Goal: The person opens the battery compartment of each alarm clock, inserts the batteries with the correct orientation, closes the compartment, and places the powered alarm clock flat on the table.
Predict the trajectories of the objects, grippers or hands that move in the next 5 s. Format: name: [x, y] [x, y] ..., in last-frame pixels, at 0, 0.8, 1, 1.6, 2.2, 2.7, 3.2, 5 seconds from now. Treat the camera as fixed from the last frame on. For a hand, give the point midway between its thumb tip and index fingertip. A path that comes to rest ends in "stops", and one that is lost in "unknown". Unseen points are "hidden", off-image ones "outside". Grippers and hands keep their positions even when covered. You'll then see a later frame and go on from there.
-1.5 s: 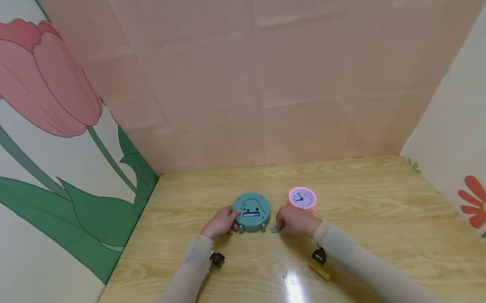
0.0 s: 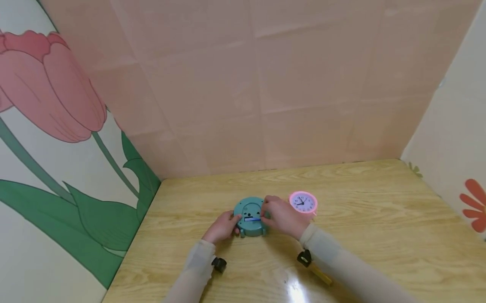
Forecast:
teal battery cover: [260, 215] [251, 220] [251, 220] [250, 220] [250, 220] [250, 220] [250, 219] [244, 219]
left hand: [250, 217] [250, 218] [250, 218] [250, 218] [250, 218] [251, 218] [251, 217] [240, 211]
right hand: [269, 220] [261, 221] [260, 221] [259, 220] [260, 221] [261, 220] [260, 219] [307, 200]

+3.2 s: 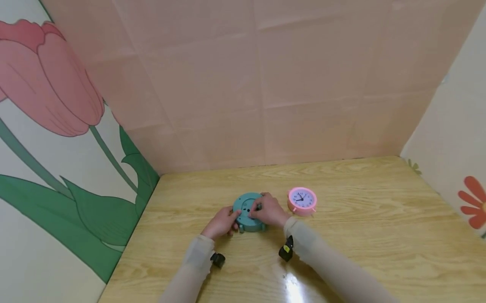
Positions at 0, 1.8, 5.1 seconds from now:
teal battery cover: [249, 215] [244, 214] [239, 212]
left hand: [250, 213] [240, 207] [235, 208]
right hand: [260, 214] [306, 196] [301, 203]

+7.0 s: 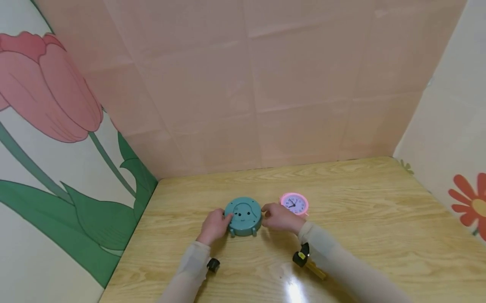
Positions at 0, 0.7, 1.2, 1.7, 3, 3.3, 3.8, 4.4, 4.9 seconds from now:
teal alarm clock: [243, 215] [245, 211] [248, 211] [248, 211] [239, 210] [242, 212] [244, 209] [246, 203] [244, 199]
left hand: [238, 216] [242, 217] [247, 213] [248, 210] [251, 207] [248, 205] [248, 203] [241, 200] [238, 197]
right hand: [270, 218] [267, 207] [266, 203] [261, 204] [251, 215] [259, 210] [264, 208] [269, 199] [268, 199]

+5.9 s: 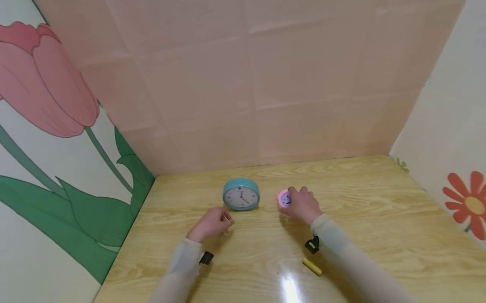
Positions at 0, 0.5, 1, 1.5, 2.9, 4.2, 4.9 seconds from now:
pink alarm clock: [288, 200] [286, 199] [275, 207] [275, 209] [272, 222] stops
pale pink battery cover: hidden hidden hidden [278, 214] [273, 228] [275, 223] [299, 207]
left hand: [242, 222] [265, 219] [277, 213] [280, 215] [276, 223] stops
right hand: [294, 201] [296, 194] [290, 199] [291, 204] [283, 227] [289, 230] [304, 210]

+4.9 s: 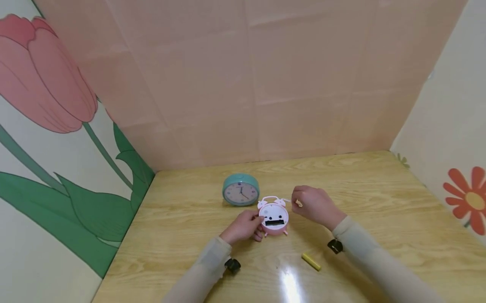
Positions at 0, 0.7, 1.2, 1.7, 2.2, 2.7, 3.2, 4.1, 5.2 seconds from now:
pale pink battery cover: [298, 203] [297, 213] [301, 215] stops
yellow battery: [311, 262] [311, 262] [311, 262] [314, 263] [295, 234] [282, 214] [273, 217] hidden hidden
right hand: [304, 206] [311, 215] [310, 232] [314, 253] [303, 240] [287, 216] [280, 219] [281, 226] [274, 214]

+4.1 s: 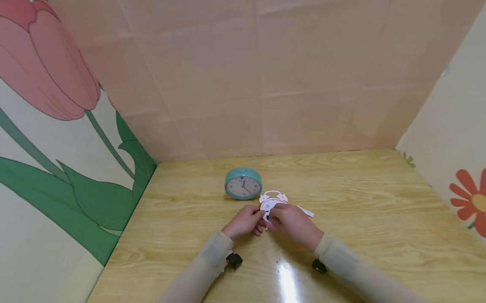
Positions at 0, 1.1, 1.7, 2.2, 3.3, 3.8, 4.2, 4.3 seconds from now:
left hand: [275, 217] [276, 216] [275, 216] [276, 215] [276, 207] stops
right hand: [282, 221] [275, 209] [278, 209] [278, 208] [313, 209] stops

